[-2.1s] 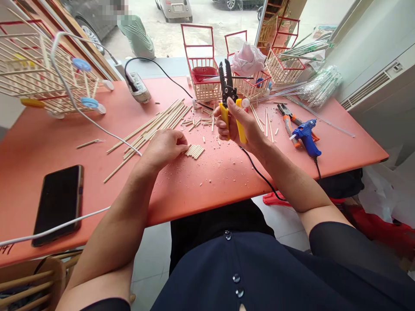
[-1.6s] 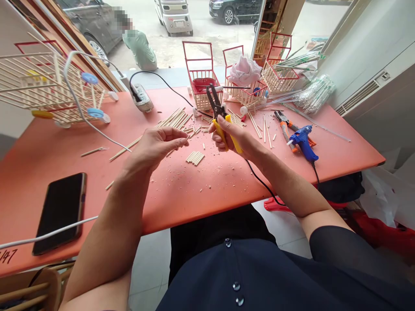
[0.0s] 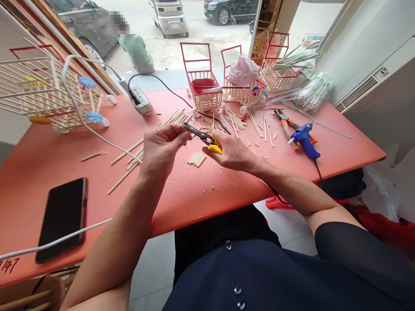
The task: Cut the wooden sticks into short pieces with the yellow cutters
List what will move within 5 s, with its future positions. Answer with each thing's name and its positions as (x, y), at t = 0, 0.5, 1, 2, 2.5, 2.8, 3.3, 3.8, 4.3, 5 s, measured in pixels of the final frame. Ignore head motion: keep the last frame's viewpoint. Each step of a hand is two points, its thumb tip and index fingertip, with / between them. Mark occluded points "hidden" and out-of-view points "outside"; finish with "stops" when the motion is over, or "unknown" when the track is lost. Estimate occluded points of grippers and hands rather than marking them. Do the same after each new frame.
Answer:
yellow-handled cutters: (207, 140) (207, 139) (206, 138) (207, 138) (206, 137) (206, 138) (207, 139) (207, 138) (209, 130) (212, 131)
short wooden stick: (191, 136) (192, 135) (193, 135) (191, 135) (190, 134) (192, 133) (191, 134) (191, 133) (189, 130) (187, 144)
left hand: (198, 131)/(188, 131) (199, 132)/(193, 132) (195, 130)/(192, 132) (200, 132)/(192, 138) (200, 130)/(191, 141) (200, 128)/(190, 140) (198, 130)/(193, 139) (198, 128)/(193, 139) (195, 126)/(192, 132) (193, 146)/(186, 150)
right hand: (197, 149)/(210, 147) (200, 146)/(209, 147) (197, 147)/(210, 148) (197, 150)/(216, 146) (201, 147)/(209, 142) (198, 149)/(209, 145) (204, 145)/(207, 145) (199, 145)/(214, 147) (196, 140)/(207, 147) (200, 137)/(215, 143)

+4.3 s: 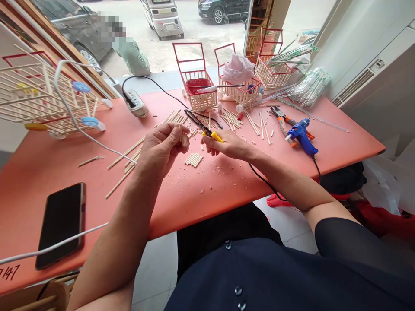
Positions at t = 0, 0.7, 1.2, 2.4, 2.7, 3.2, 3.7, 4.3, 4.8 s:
yellow-handled cutters: (205, 130) (208, 130) (205, 132) (205, 133) (205, 133) (207, 129) (218, 112) (216, 114) (213, 120)
short wooden stick: (184, 130) (184, 145) (188, 158) (188, 158) (187, 158) (187, 158) (187, 158) (187, 158) hidden
short wooden stick: hidden hidden hidden hidden hidden hidden (185, 134) (191, 131) (190, 152)
left hand: (189, 126)/(187, 133) (189, 147)/(183, 151) (187, 157)/(186, 159) (182, 161)/(192, 154) (180, 161)/(190, 152) (180, 154)/(185, 151) (178, 139)/(181, 140) (189, 137)/(187, 136) (186, 156)/(182, 158)
right hand: (191, 140)/(203, 147) (196, 137)/(212, 143) (197, 139)/(209, 143) (198, 141)/(208, 143) (198, 140)/(208, 143) (197, 136)/(210, 141) (205, 113)/(214, 128) (203, 115)/(215, 129) (200, 122)/(214, 133)

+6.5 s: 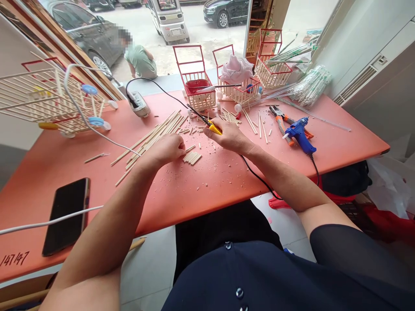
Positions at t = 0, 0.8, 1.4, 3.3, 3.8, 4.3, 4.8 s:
yellow-handled cutters: (207, 123) (209, 120) (205, 124) (200, 133) (208, 122) (208, 126) (205, 138)
short wooden stick: (190, 149) (186, 131) (204, 136) (203, 144) (201, 143) (187, 127) (185, 129)
left hand: (183, 154)/(181, 154) (196, 142)/(188, 137) (214, 141)/(208, 138) (199, 145)/(201, 140) (211, 143)/(208, 149) (196, 135)/(193, 139) (193, 136)/(190, 141)
right hand: (194, 127)/(209, 133) (199, 128)/(208, 131) (201, 136)/(203, 129) (204, 140)/(201, 137) (199, 140)/(202, 132) (195, 139)/(207, 139) (193, 150)/(208, 149)

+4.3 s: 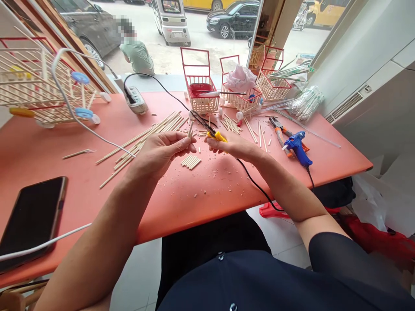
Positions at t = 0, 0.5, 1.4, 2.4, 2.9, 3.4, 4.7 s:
yellow-handled cutters: (211, 131) (207, 143) stops
left hand: (200, 139)/(195, 143) (197, 141)/(192, 145) (196, 143)/(189, 149) (194, 140)/(189, 145) (194, 142)/(189, 145) (191, 140)/(190, 143) (190, 136)/(187, 140)
right hand: (197, 143)/(208, 144) (195, 155)/(209, 155) (195, 154)/(212, 155) (193, 152)/(211, 153) (194, 150)/(214, 155) (197, 148)/(210, 153) (198, 149)/(209, 154)

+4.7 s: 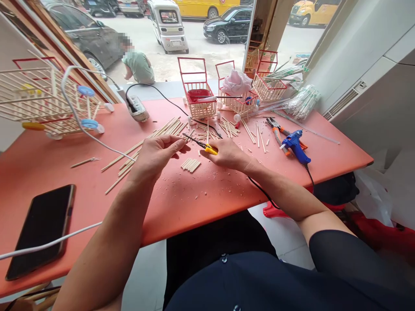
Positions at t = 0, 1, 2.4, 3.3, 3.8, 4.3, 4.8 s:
left hand: (189, 140)/(186, 144) (189, 142)/(186, 149) (182, 138)/(185, 143) (184, 141)/(186, 150) (183, 139)/(182, 154) (182, 140)/(185, 150) (183, 140)/(187, 148)
right hand: (197, 153)/(208, 157) (195, 153)/(203, 154) (192, 151)/(209, 157) stops

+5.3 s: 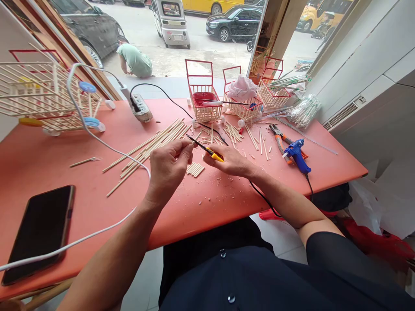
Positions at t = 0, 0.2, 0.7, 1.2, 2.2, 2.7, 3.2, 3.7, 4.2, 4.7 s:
yellow-handled cutters: (209, 152) (208, 152) (208, 152) (215, 142) (214, 143) (214, 143) (214, 143) (216, 141) (248, 119) (249, 117)
short wooden stick: (196, 139) (196, 139) (194, 144) (188, 145) (188, 166) stops
left hand: (191, 147)/(192, 155) (191, 147)/(193, 155) (193, 148)/(195, 153) (191, 144)/(187, 148) (180, 168)/(192, 161) (181, 169)/(193, 161) (179, 169)/(192, 162) (180, 162)/(186, 158) (165, 139)/(165, 147) (166, 162)/(167, 162)
right hand: (197, 158)/(211, 160) (196, 158)/(212, 160) (195, 159)/(216, 160) (200, 147)/(211, 157) (198, 146)/(213, 156) (198, 146)/(213, 156) (198, 146)/(213, 156) (200, 142)/(213, 153) (233, 104)/(215, 118) (235, 105)/(217, 120)

